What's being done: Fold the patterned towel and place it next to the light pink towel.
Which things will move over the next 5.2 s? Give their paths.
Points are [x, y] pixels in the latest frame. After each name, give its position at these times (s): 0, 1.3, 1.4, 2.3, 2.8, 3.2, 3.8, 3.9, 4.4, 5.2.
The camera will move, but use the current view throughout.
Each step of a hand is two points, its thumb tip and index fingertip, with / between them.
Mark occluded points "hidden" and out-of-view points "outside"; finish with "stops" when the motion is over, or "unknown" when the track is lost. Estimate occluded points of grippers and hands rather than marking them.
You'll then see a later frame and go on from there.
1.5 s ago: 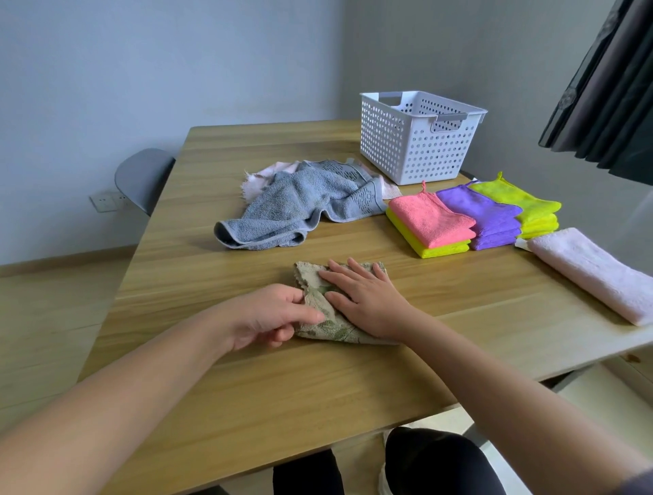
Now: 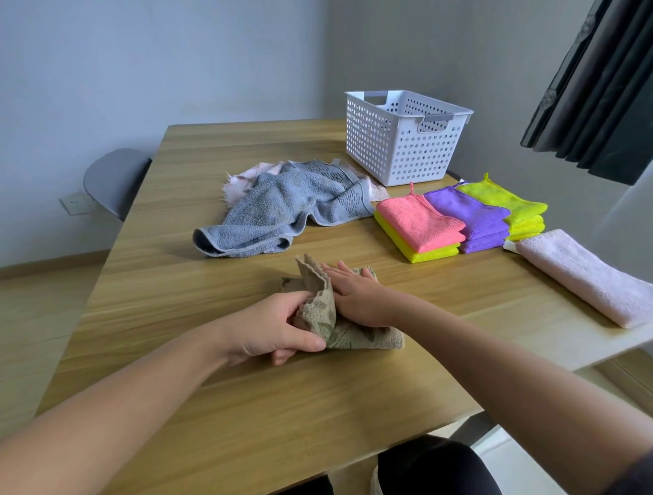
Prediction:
green leaf-patterned towel: [342, 311] [328, 316] [326, 314] [335, 335] [350, 333] [342, 331] [341, 334] [341, 332] [337, 337] [339, 337]
left hand: [325, 347]/[334, 315] [279, 334]/[265, 333] [271, 306]/[270, 299] [336, 327]/[320, 281] [362, 323]/[360, 279] [366, 322]/[368, 284] [362, 319]/[368, 286] [360, 315]/[368, 286] [356, 302]/[375, 292] [365, 322]/[378, 295]
right hand: [321, 287]/[308, 267] [312, 298]/[306, 273] [314, 298]/[307, 272] [336, 328]/[337, 280] [420, 344]/[412, 347] [415, 351]/[410, 351] [393, 379]/[398, 393] [392, 378]/[383, 389] [375, 379]/[356, 393] [394, 383]/[371, 393]

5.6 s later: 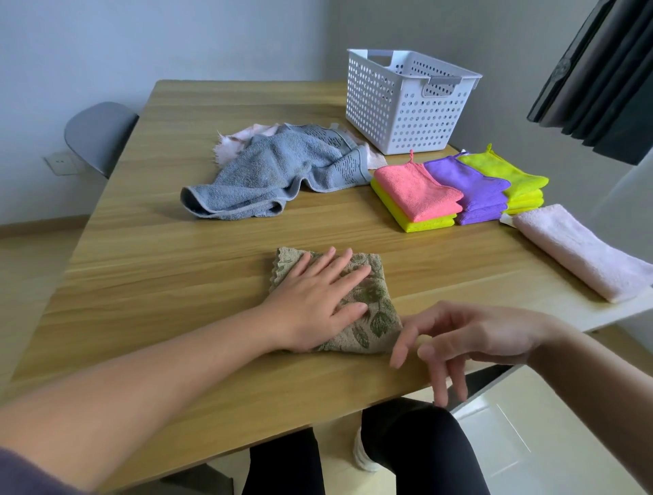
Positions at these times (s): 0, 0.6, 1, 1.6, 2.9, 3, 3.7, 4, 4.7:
green leaf-patterned towel: [333, 300] [333, 294] [324, 288] [344, 314] [341, 285] [341, 289] [346, 301] [363, 292] [534, 229]
left hand: [364, 303]/[370, 262] [364, 305]/[362, 256] [329, 292]/[318, 251] [356, 418]/[348, 312] [307, 285]/[294, 284] [302, 292]/[291, 283] [330, 338]/[340, 287] [371, 321]/[374, 295] [550, 202]/[560, 202]
right hand: [411, 352]/[387, 362] [418, 316]/[418, 333] [336, 301]/[345, 261] [357, 401]/[364, 303] [392, 289]/[408, 297] [393, 293]/[407, 291] [373, 354]/[356, 290] [442, 329]/[421, 301] [633, 261]/[626, 228]

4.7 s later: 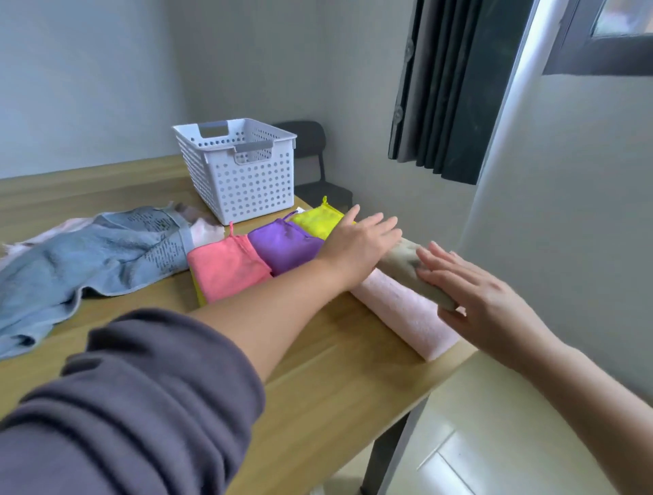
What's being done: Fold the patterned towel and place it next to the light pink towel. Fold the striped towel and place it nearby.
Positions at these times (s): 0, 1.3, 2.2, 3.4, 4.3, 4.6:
green leaf-patterned towel: [403, 263] [419, 269] stops
pink and white striped towel: [56, 232] [56, 232] [70, 235] [31, 103] [25, 283] [94, 403]
blue-grey towel: [87, 262] [87, 262] [87, 283] outside outside outside
left hand: [359, 255]/[375, 250] [63, 376]/[80, 301] outside/[3, 251] outside outside [9, 433]/[37, 374]
right hand: [441, 305]/[420, 274] [205, 389]/[177, 322] [93, 308]/[64, 289] [91, 236]/[101, 219] outside [93, 388]/[109, 356]

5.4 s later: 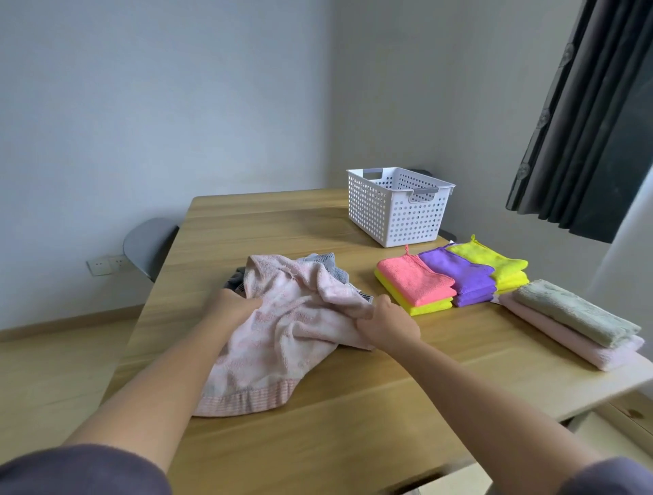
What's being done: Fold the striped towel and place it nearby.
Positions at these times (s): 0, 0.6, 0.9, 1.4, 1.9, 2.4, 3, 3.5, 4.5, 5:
pink and white striped towel: [281, 332] [299, 337] [324, 345] [363, 342] [367, 298] [363, 257] [366, 278] [367, 307] [295, 327] [311, 366]
left hand: [254, 305]/[244, 311] [284, 289]/[285, 296] [292, 291]/[290, 298] [243, 295]/[265, 290] [246, 235]/[258, 232] [216, 179]/[233, 162] [237, 197]/[240, 201] [222, 218]/[234, 227] [214, 274]/[218, 281] [216, 304]/[223, 315]
right hand: [363, 315]/[376, 316] [394, 281]/[396, 277] [419, 279]/[405, 272] [473, 289]/[453, 283] [487, 233]/[471, 237] [516, 178]/[504, 173] [502, 212]/[498, 220] [498, 216]/[489, 226] [367, 263]/[366, 268] [386, 289]/[388, 292]

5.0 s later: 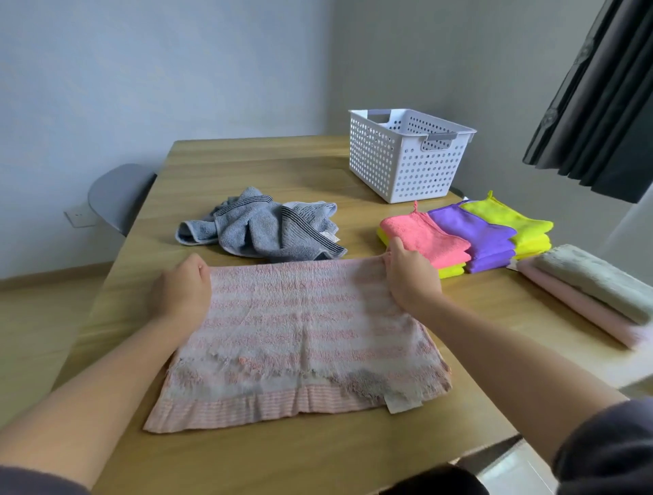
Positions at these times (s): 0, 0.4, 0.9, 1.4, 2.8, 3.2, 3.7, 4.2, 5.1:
pink and white striped towel: [304, 337] [320, 381] [321, 377] [321, 370] [312, 396] [319, 408] [334, 419] [332, 426] [360, 398]
left hand: [194, 266]/[203, 278] [205, 294]/[206, 293] [317, 332]/[303, 290] [360, 284]/[349, 282] [333, 307]/[310, 276] [306, 400]/[295, 318] outside/[315, 426] outside/[313, 460] [255, 325]/[266, 344]
right hand: [392, 253]/[394, 255] [410, 273]/[409, 266] [367, 311]/[374, 280] [417, 290]/[411, 278] [374, 318]/[376, 279] [366, 354]/[360, 306] [469, 467]/[394, 407] outside/[344, 472] [445, 356]/[441, 366]

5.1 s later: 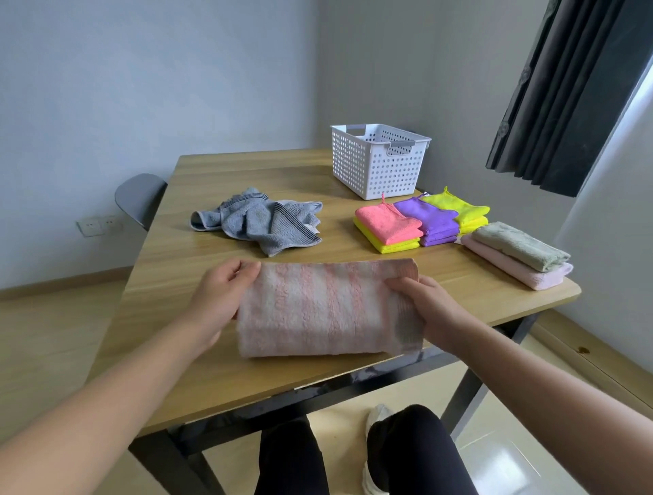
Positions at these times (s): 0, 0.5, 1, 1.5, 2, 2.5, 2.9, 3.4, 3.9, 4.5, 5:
left hand: [258, 261]/[265, 274] [279, 254]/[277, 267] [315, 293]/[304, 268] [323, 270]/[327, 249] [307, 287]/[322, 283] [305, 283]/[313, 278] [310, 284]/[314, 279] [326, 267]/[316, 277] [336, 281]/[342, 257] [327, 288]/[316, 259] [312, 304]/[292, 304]
right hand: [386, 282]/[382, 287] [385, 275]/[379, 273] [325, 300]/[332, 272] [354, 274]/[354, 271] [360, 268]/[357, 270] [345, 277]/[345, 274] [331, 268]/[328, 255] [360, 246]/[352, 240] [372, 296]/[358, 290] [356, 283]/[357, 260] [347, 281]/[346, 258]

